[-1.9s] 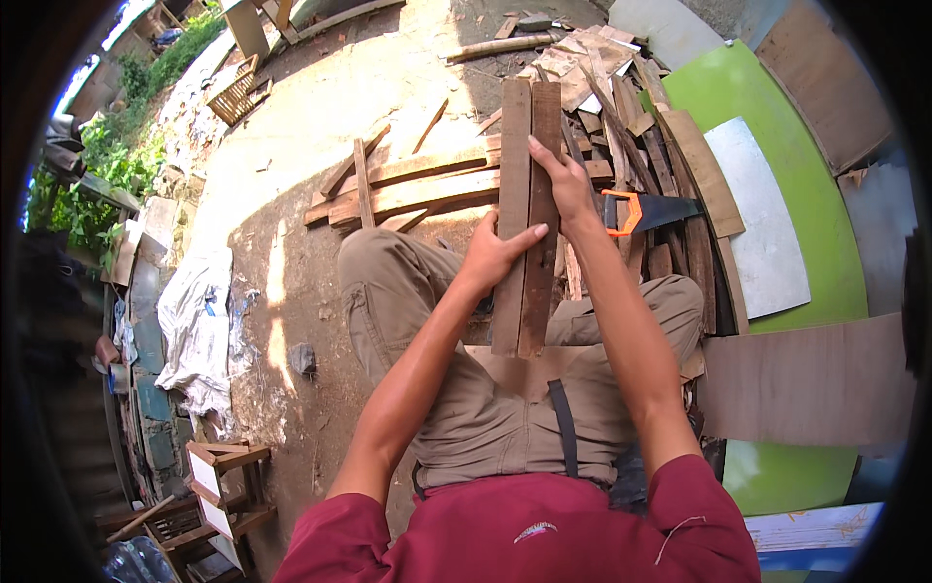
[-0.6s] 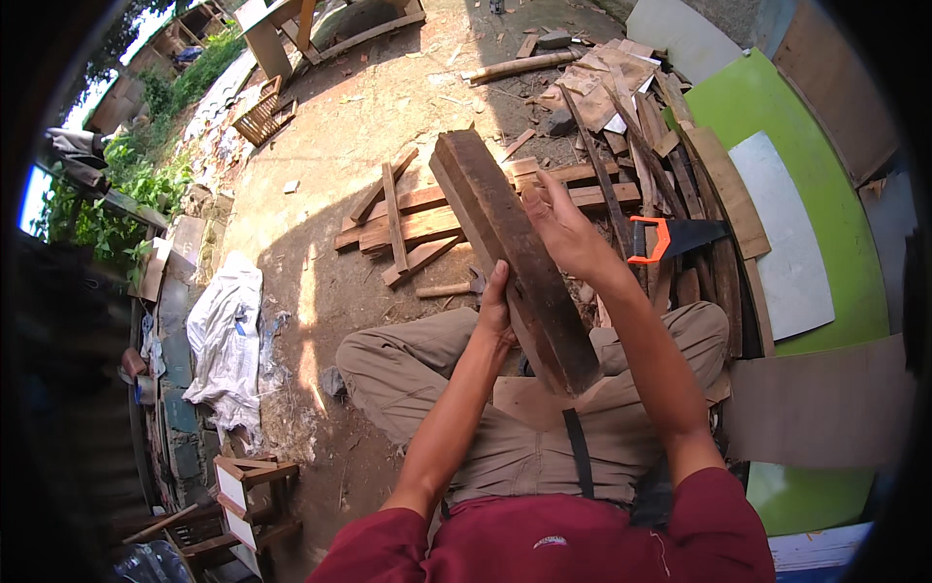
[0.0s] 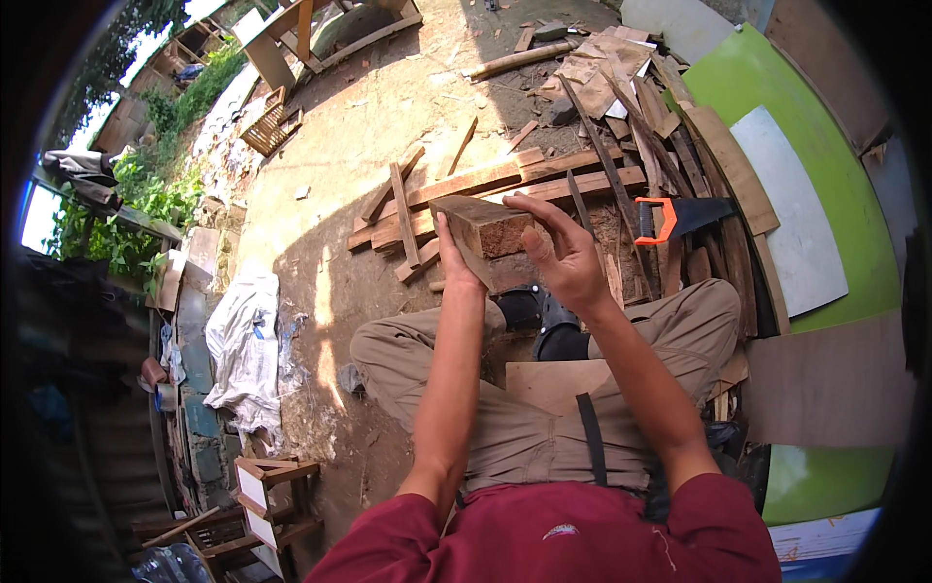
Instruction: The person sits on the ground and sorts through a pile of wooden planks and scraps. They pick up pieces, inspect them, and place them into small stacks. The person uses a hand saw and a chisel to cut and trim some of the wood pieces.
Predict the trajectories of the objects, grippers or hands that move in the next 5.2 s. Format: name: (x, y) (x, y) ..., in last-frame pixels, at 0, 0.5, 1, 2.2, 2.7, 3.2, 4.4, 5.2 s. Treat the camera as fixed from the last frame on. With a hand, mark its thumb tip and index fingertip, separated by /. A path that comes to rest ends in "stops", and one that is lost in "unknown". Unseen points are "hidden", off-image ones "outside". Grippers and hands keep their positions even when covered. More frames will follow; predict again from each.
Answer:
pair of brown wooden blocks: (488, 238) (497, 235) (496, 238) (492, 188) (510, 185) (502, 184) (517, 289) (339, 247)
left hand: (437, 213)/(475, 204) (455, 210)/(497, 196) (442, 210)/(485, 203) (547, 251)/(502, 218) (557, 257)/(509, 224) (543, 235)/(507, 212) (525, 281)/(523, 286) (313, 227)/(343, 218)
right hand: (521, 234)/(511, 206) (538, 233)/(522, 209) (542, 247)/(525, 224) (535, 313)/(547, 250) (541, 318)/(553, 253) (542, 311)/(556, 247) (554, 349)/(555, 319) (428, 219)/(441, 218)

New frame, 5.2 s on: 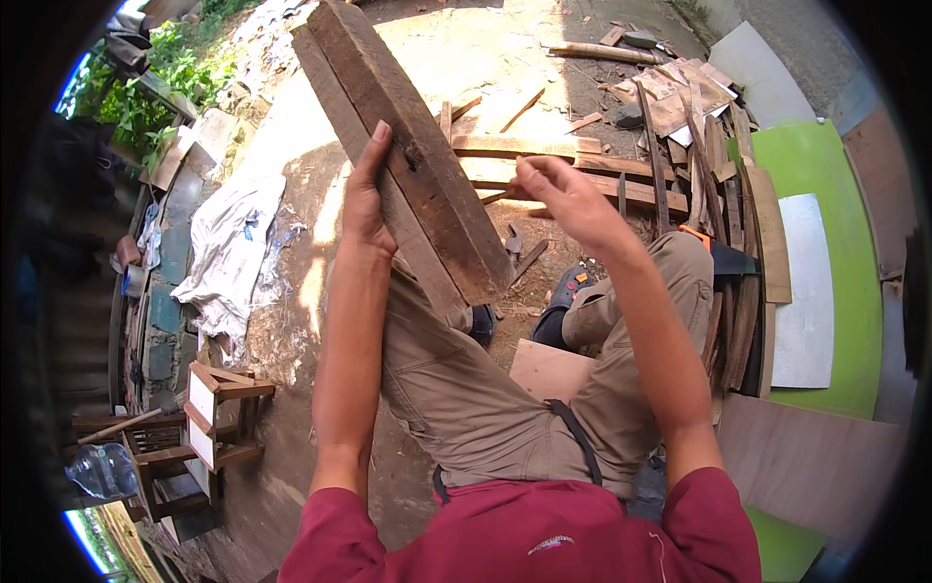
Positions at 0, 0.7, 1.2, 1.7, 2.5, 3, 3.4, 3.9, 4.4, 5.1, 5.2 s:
pair of brown wooden blocks: (405, 160) (374, 177) (374, 178) (430, 133) (619, 170) (601, 165) (601, 157) (608, 116) (613, 117) (592, 162) (592, 165)
dark weathered wooden block: (515, 146) (498, 152) (528, 159) (568, 180) (662, 174) (641, 166) (646, 158) (669, 132) (682, 140) (634, 166) (636, 168)
left hand: (385, 128)/(417, 131) (347, 161)/(370, 169) (344, 160)/(366, 172) (413, 104)/(435, 113) (639, 159)/(627, 157) (614, 143)/(616, 157) (622, 153)/(595, 146) (633, 191)/(604, 128) (629, 211)/(604, 136) (609, 144)/(593, 151) (609, 145)/(594, 154)
right hand: (517, 167)/(517, 171) (525, 166)/(537, 140) (545, 165)/(553, 164) (575, 195)/(568, 205) (655, 210)/(665, 197) (640, 187)/(650, 182) (638, 203)/(651, 182) (629, 226)/(661, 167) (625, 238)/(661, 177) (631, 173)/(623, 175) (633, 172)/(624, 176)

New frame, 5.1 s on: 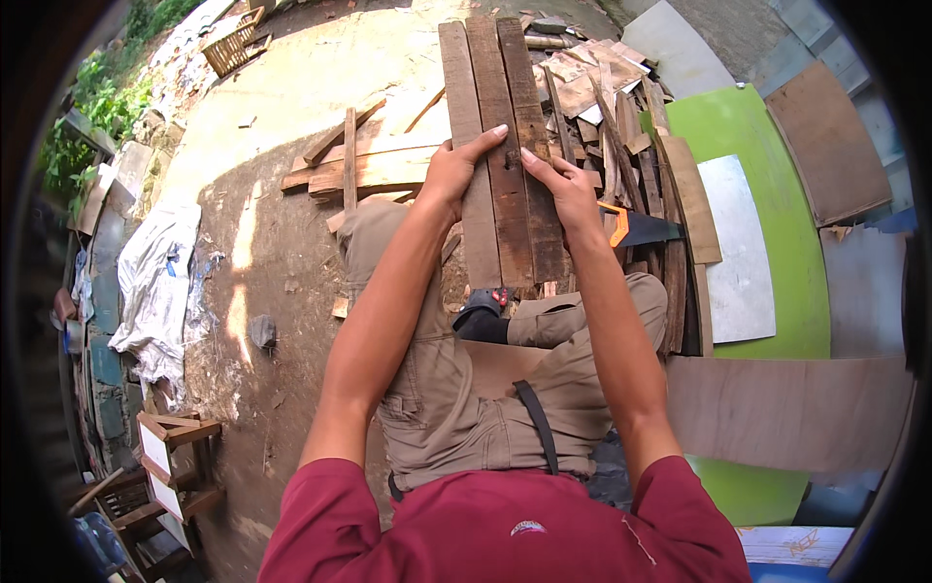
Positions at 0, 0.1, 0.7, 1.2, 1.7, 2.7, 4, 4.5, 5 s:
pair of brown wooden blocks: (488, 150) (489, 153) (499, 162) (495, 157) (507, 111) (490, 97) (464, 164) (471, 163) (465, 143)
dark weathered wooden block: (533, 149) (535, 150) (543, 162) (539, 155) (562, 122) (566, 108) (498, 128) (505, 124) (506, 123)
left hand: (503, 130)/(490, 139) (504, 131)/(492, 142) (512, 135)/(515, 150) (510, 136)/(499, 145) (530, 153)/(497, 116) (520, 188)/(489, 126) (440, 109)/(478, 110) (451, 104)/(486, 108) (464, 109)/(479, 116)
right hand: (527, 155)/(522, 159) (530, 154)/(523, 160) (537, 161)/(528, 164) (539, 165)/(531, 165) (543, 189)/(549, 149) (535, 203)/(551, 149) (483, 122)/(494, 110) (490, 118)/(508, 102) (520, 142)/(518, 116)

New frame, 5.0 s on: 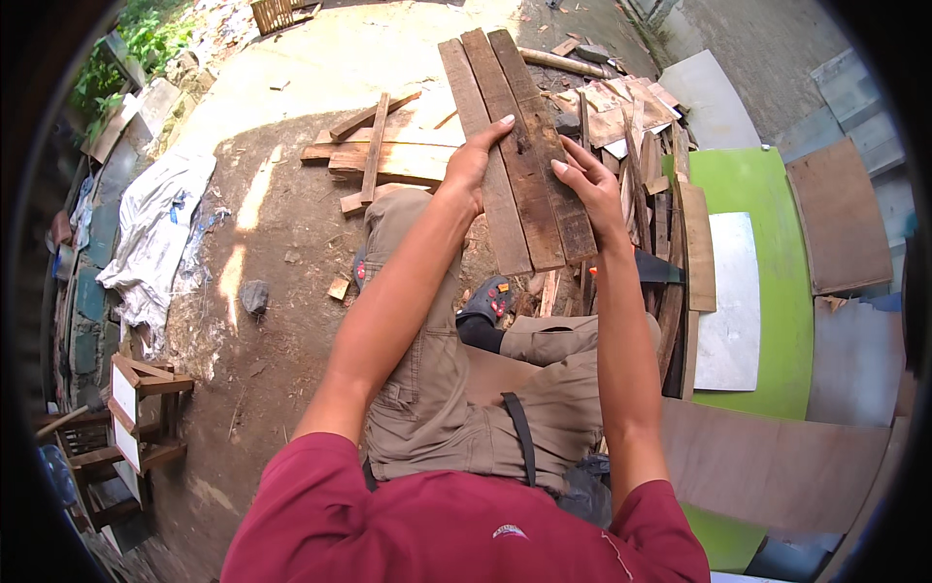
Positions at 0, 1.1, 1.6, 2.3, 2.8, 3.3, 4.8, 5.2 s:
pair of brown wooden blocks: (502, 153) (516, 160) (514, 148) (513, 142) (528, 151) (382, 167) (284, 215) (293, 179)
dark weathered wooden block: (546, 143) (565, 160) (584, 168) (583, 149) (596, 163) (507, 256) (495, 241) (495, 241)
light brown wooden block: (367, 198) (367, 198) (367, 198) (367, 198) (367, 198) hidden (399, 228) (452, 90)
left hand: (510, 120)/(520, 130) (536, 137)/(524, 144) (536, 132)/(504, 134) (531, 130)/(509, 136) (530, 140)/(545, 145) (343, 126)/(373, 123) (245, 189)/(269, 193) (287, 160)/(308, 162)
right hand: (557, 164)/(557, 138) (567, 202)/(580, 166) (582, 199)/(601, 171) (581, 193)/(611, 157) (595, 194)/(618, 165) (509, 279)/(519, 244) (406, 235)/(393, 216) (471, 64)/(458, 74)

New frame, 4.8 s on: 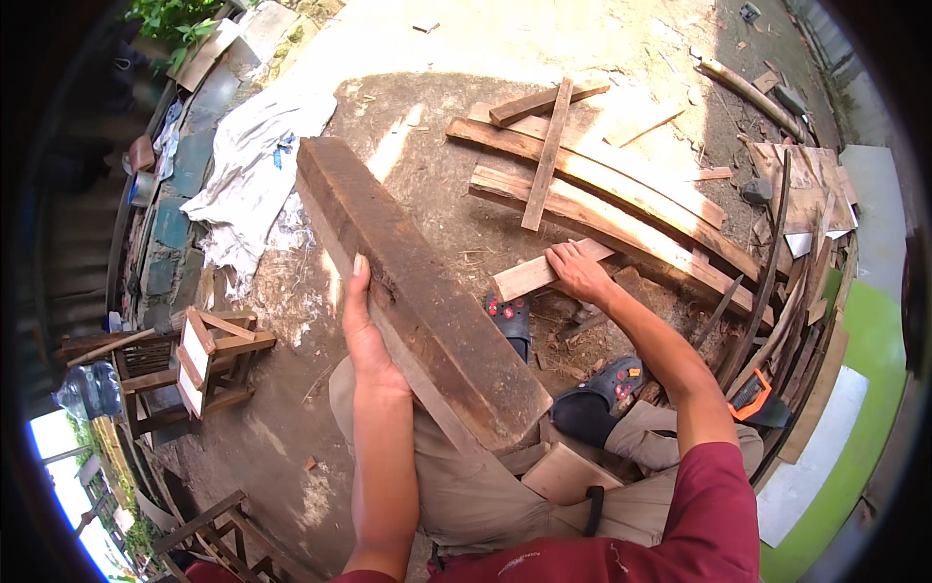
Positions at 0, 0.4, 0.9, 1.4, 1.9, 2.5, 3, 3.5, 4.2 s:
pair of brown wooden blocks: (415, 299) (437, 282) (644, 340) (739, 373) (733, 366) (723, 357) (722, 353) (721, 355) (746, 361)
light brown wooden block: (550, 268) (724, 232) (761, 398) (777, 408) (773, 396) (763, 394) (764, 390) (763, 390) (790, 398)
left hand: (356, 258)/(395, 245) (431, 269)/(464, 242) (677, 371)/(644, 306) (763, 403)/(741, 335) (761, 399)/(740, 330) (754, 365)/(733, 331) (755, 367)/(734, 329) (755, 370)/(731, 332) (760, 413)/(741, 320)
right hand: (556, 277)/(547, 250) (761, 194)/(724, 173) (752, 417)/(742, 370) (759, 433)/(773, 382) (759, 418)/(769, 370) (764, 407)/(762, 364) (769, 401)/(768, 354) (768, 400)/(766, 355) (758, 431)/(781, 376)

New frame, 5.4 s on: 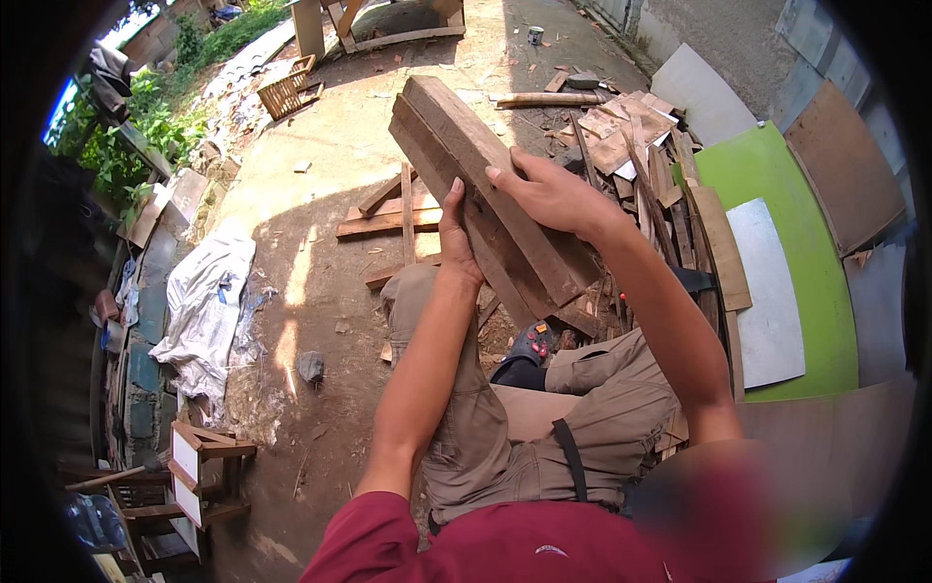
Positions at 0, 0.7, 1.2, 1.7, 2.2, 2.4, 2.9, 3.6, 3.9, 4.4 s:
pair of brown wooden blocks: (478, 211) (475, 251) (448, 218) (430, 198) (423, 202) (420, 204) (417, 204) (422, 196) (436, 185) (379, 235)
light brown wooden block: (502, 182) (470, 195) (457, 178) (438, 162) (434, 162) (427, 164) (425, 163) (437, 153) (458, 148) (559, 260)
left hand: (457, 180)/(494, 171) (423, 178)/(468, 163) (412, 182)/(439, 168) (411, 182)/(428, 160) unknown
right hand: (491, 172)/(509, 164) (425, 175)/(465, 164) (538, 110)/(524, 134) (584, 144)/(553, 139) (546, 175)/(540, 163) (543, 176)/(536, 168) (539, 177)/(534, 166) (567, 219)/(551, 178) (538, 224)/(536, 196) (580, 299)/(592, 285)

